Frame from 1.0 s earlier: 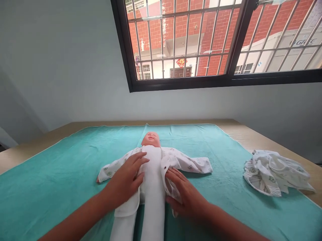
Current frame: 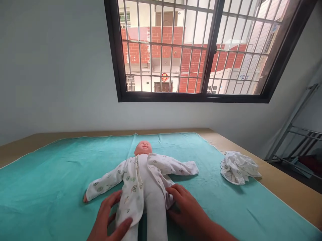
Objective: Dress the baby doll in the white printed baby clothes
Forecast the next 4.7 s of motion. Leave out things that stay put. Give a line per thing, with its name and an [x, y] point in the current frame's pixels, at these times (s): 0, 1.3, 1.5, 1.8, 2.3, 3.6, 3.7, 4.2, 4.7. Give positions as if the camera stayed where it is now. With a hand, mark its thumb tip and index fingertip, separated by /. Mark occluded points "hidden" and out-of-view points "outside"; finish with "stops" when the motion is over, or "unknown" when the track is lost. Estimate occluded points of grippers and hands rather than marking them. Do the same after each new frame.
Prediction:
white printed baby shirt: [142, 179] [143, 182] [142, 182] [141, 182] [139, 180] [154, 159] [154, 159] [149, 157] [149, 157]
white printed baby pants: [239, 167] [239, 167] [239, 167] [239, 167] [239, 167] [239, 167] [239, 167] [239, 167] [225, 169]
right hand: [172, 212]/[165, 195] [181, 175]/[177, 164] [181, 174]/[177, 164] [181, 174]/[178, 165] [181, 175]/[177, 164] [173, 157]/[170, 149] [173, 157]/[170, 149] [214, 177]/[221, 178] [221, 163]/[227, 168]

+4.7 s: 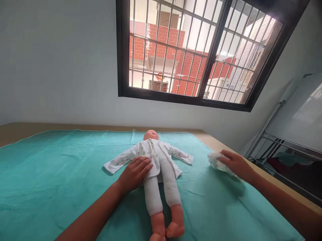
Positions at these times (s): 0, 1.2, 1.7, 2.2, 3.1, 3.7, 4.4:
white printed baby pants: [221, 163] [175, 177] [169, 193] [176, 193] [170, 195] [174, 192] [168, 190]
left hand: [147, 170]/[153, 168] [149, 127]/[157, 144] [176, 170]/[177, 171] [179, 180]/[177, 181] [180, 189]/[179, 186] [176, 190]/[177, 186] [170, 165]/[173, 163]
right hand: [220, 158]/[224, 163] [210, 177]/[197, 176] [178, 161]/[172, 163] [186, 174]/[179, 181] [184, 167]/[173, 180] [185, 168]/[171, 176] [181, 184]/[170, 186]

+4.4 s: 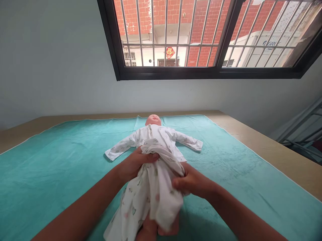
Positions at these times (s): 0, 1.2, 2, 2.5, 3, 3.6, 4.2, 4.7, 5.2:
white printed baby pants: [153, 189] [161, 182] [156, 185] [162, 190] [168, 194] [169, 197] [170, 200] [169, 200] [167, 200]
baby doll: [156, 141] [156, 141] [156, 141] [156, 141] [156, 141] [151, 149] [149, 149] stops
left hand: [160, 157]/[166, 155] [165, 176]/[171, 165] [162, 180]/[164, 177] unknown
right hand: [170, 184]/[161, 182] [179, 160]/[165, 153] [165, 191]/[161, 186] unknown

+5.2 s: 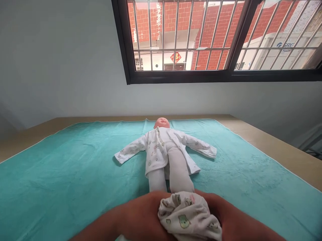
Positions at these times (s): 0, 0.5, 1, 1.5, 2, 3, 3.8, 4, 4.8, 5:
white printed baby pants: [188, 216] [185, 215] [184, 213] [177, 208] [185, 211] [186, 208] [166, 191] [167, 198] [163, 197] [163, 197]
left hand: outside/[200, 228] outside/[196, 210] [186, 225]/[191, 209] [181, 212]/[178, 197] [179, 230]/[183, 218] [181, 219]/[184, 203] [151, 170]/[157, 170] [159, 171]/[163, 171] [162, 178]/[168, 172] [155, 165]/[163, 164]
right hand: outside/[178, 211] outside/[184, 226] outside/[183, 213] [196, 204]/[198, 199] [190, 198]/[199, 191] [195, 192]/[193, 180] [205, 183]/[202, 178] [202, 174]/[199, 169] [170, 157]/[163, 156] [161, 191]/[156, 180]

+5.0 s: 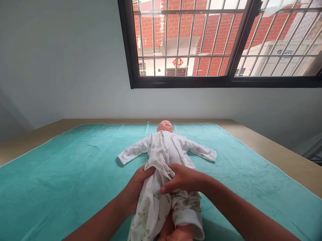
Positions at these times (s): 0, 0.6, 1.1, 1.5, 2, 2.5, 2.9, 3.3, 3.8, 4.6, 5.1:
white printed baby pants: [164, 197] [177, 199] [175, 201] [173, 196] [172, 198] [174, 200] [170, 203] [170, 201] [180, 209] outside outside
left hand: [156, 167]/[164, 166] [161, 171]/[169, 172] [158, 173]/[167, 172] [158, 172]/[167, 167] [157, 179]/[166, 169] [166, 200]/[169, 190] [153, 166]/[165, 171] [164, 192]/[168, 180] [169, 200]/[168, 176] [157, 231]/[143, 215] [144, 240]/[137, 216]
right hand: [162, 191]/[157, 181] [172, 194]/[164, 186] [173, 196]/[162, 185] [167, 181]/[158, 175] [167, 180]/[160, 177] [167, 170]/[161, 169] [171, 208]/[163, 192] [168, 195]/[159, 183] [165, 198]/[156, 188] [159, 234]/[155, 207] outside/[150, 216]

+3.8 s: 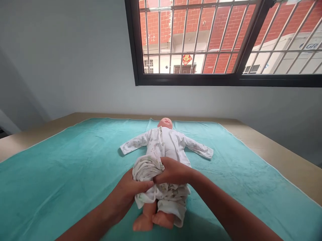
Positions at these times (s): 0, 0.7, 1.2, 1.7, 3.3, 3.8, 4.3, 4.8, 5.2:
white printed baby pants: [158, 185] [144, 214] [141, 217] [141, 212] [146, 207] [147, 208] [153, 186] stops
baby doll: [167, 151] [167, 151] [167, 151] [166, 157] [164, 156] [164, 156] [163, 147] stops
left hand: [155, 182]/[159, 164] [145, 209]/[136, 196] [134, 215]/[131, 196] [133, 203]/[131, 199] [130, 199]/[133, 185] [134, 200]/[136, 183] [122, 156]/[126, 151] [144, 138]/[144, 142] [136, 143]/[140, 141]
right hand: [155, 183]/[149, 174] [147, 211]/[147, 191] [134, 222]/[142, 197] [131, 209]/[144, 194] [140, 202]/[135, 194] [145, 195]/[136, 188] [162, 152]/[159, 159] [176, 145]/[177, 145] [192, 140]/[192, 140]

